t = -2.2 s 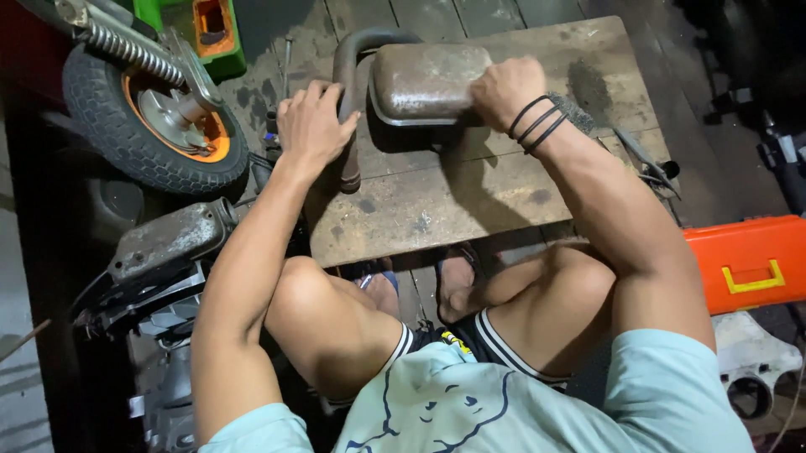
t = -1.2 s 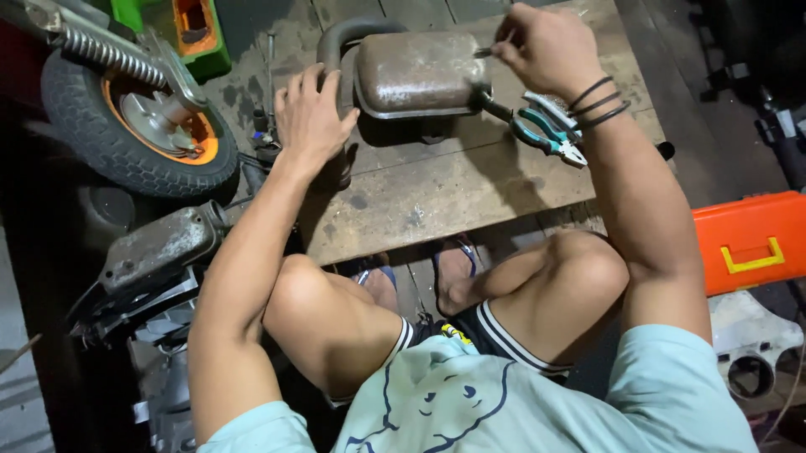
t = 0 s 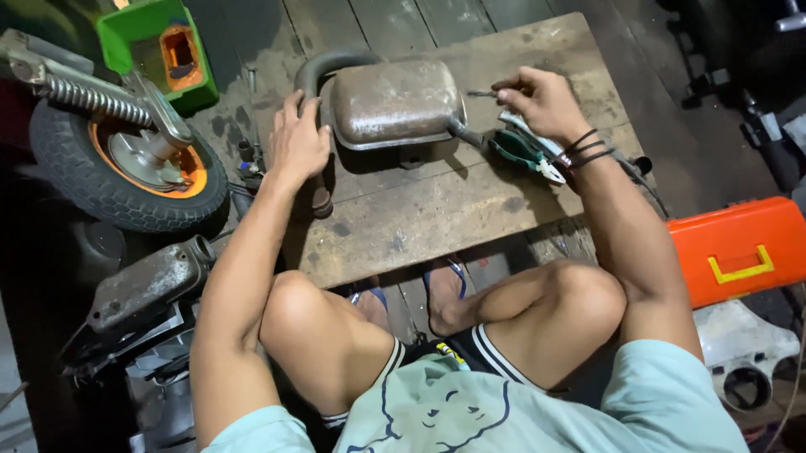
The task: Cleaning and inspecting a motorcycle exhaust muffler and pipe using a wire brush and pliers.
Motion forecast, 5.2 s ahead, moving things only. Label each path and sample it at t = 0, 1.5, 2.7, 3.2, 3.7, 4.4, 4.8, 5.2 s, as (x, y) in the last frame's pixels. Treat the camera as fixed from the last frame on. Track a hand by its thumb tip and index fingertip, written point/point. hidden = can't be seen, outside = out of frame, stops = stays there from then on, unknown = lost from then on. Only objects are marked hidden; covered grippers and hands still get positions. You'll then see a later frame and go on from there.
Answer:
small folded piece of sandpaper: (485, 93) (479, 99) (491, 120) (485, 122) (479, 119) (490, 110) (486, 127) (479, 111)
left hand: (323, 130)/(314, 100) (328, 130)/(316, 106) (332, 132)/(318, 111) (333, 133)/(320, 110) (332, 133)/(321, 112) (333, 133)/(321, 112) (333, 134)/(321, 111) (326, 133)/(284, 101)
right hand: (504, 96)/(499, 90) (498, 111)/(496, 95) (502, 122)/(504, 121) (494, 134)/(494, 126) (490, 125)/(492, 122) (494, 117)/(496, 112) (499, 136)/(494, 125) (476, 118)/(498, 141)

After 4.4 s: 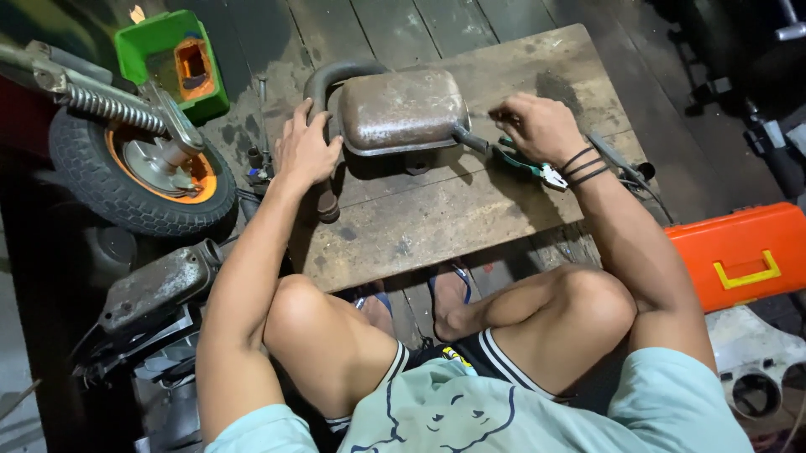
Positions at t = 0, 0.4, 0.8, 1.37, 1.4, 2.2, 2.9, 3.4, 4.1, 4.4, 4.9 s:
rusty exhaust muffler with curved pipe: (401, 111) (401, 111) (404, 104) (404, 105) (408, 104) (417, 118) (410, 121) (419, 116) (407, 112) (399, 101) (402, 95)
small folded piece of sandpaper: (495, 115) (491, 131) (484, 116) hidden hidden hidden (457, 83) (477, 74) (475, 41) (437, 92) (440, 103)
left hand: (339, 140)/(327, 119) (339, 140)/(327, 118) (332, 140)/(291, 109) (320, 131)/(299, 109) (319, 129)/(301, 109) (323, 110)/(321, 77) (429, 213)/(424, 188) (416, 175)/(422, 153) (398, 93)/(390, 57) (384, 90)/(373, 61) (394, 154)/(377, 92)
right hand: (499, 122)/(500, 117) (504, 141)/(499, 130) (481, 123)/(503, 146) (460, 148)/(467, 160) (458, 154)/(465, 165) (435, 185)/(436, 188) (457, 91)/(457, 84) (471, 84)/(462, 84) (475, 46)/(465, 42) (425, 99)/(428, 79) (433, 101)/(436, 94)

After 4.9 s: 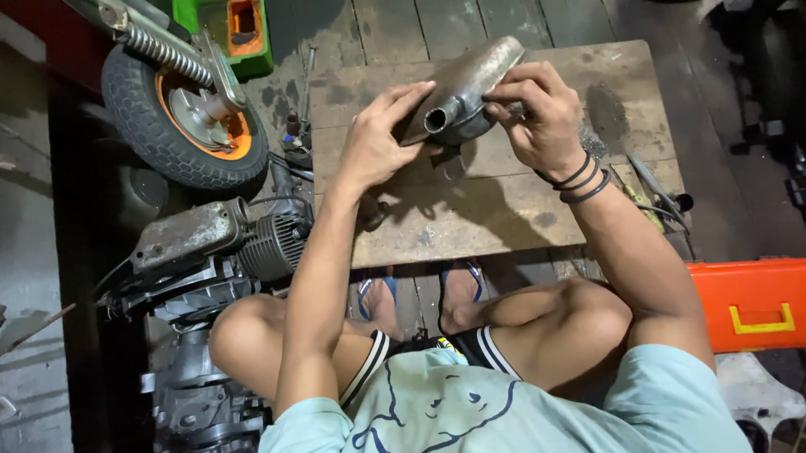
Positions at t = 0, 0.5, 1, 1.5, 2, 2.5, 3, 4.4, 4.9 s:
rusty exhaust muffler with curved pipe: (456, 91) (461, 93) (473, 105) (480, 116) (485, 119) (483, 117) (485, 121) stops
small folded piece of sandpaper: (494, 103) (500, 111) (591, 65) (570, 103) (524, 158) (526, 155) (531, 152) (563, 136) (560, 129)
left hand: (436, 147)/(431, 84) (430, 155)/(429, 98) (448, 160)/(446, 107) (462, 171)/(466, 121) (467, 173)/(472, 127) (466, 169)/(470, 126) (472, 173)/(477, 131) stops
right hand: (487, 101)/(491, 94) (488, 112)/(493, 103) (604, 74)/(581, 68) (587, 128)/(587, 98) (541, 162)/(534, 157) (544, 161)/(540, 157) (550, 152)/(553, 154) (580, 142)/(577, 137) (578, 141)/(569, 125)

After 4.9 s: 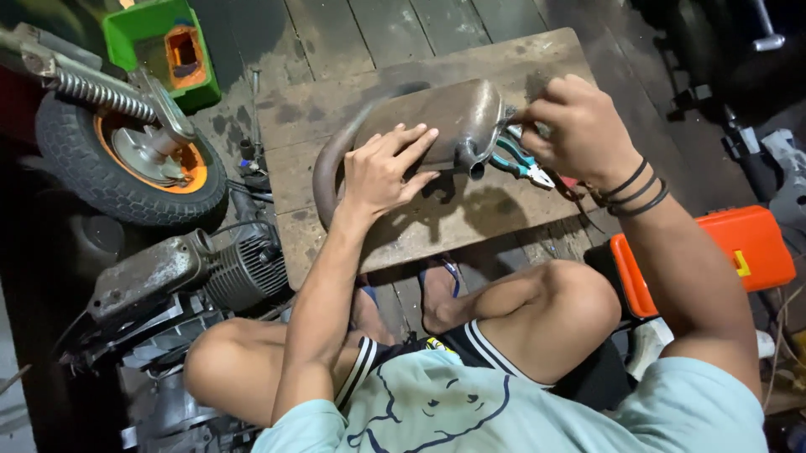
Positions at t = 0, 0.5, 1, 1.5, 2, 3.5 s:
rusty exhaust muffler with curved pipe: (441, 121) (439, 117) (434, 115) (427, 103) (405, 97) (405, 100)
small folded piece of sandpaper: (510, 122) (515, 100) (492, 103) (493, 79) (441, 111) (447, 110)
left hand: (434, 172)/(431, 131) (431, 170)/(427, 129) (428, 166)/(422, 125) (403, 158)/(394, 110) (399, 150)/(378, 106) (409, 199)/(374, 110)
right hand: (528, 131)/(518, 117) (536, 105)/(527, 91) (492, 114)/(490, 97) (483, 105)/(485, 78) (438, 115)/(430, 101) (440, 119)/(436, 105)

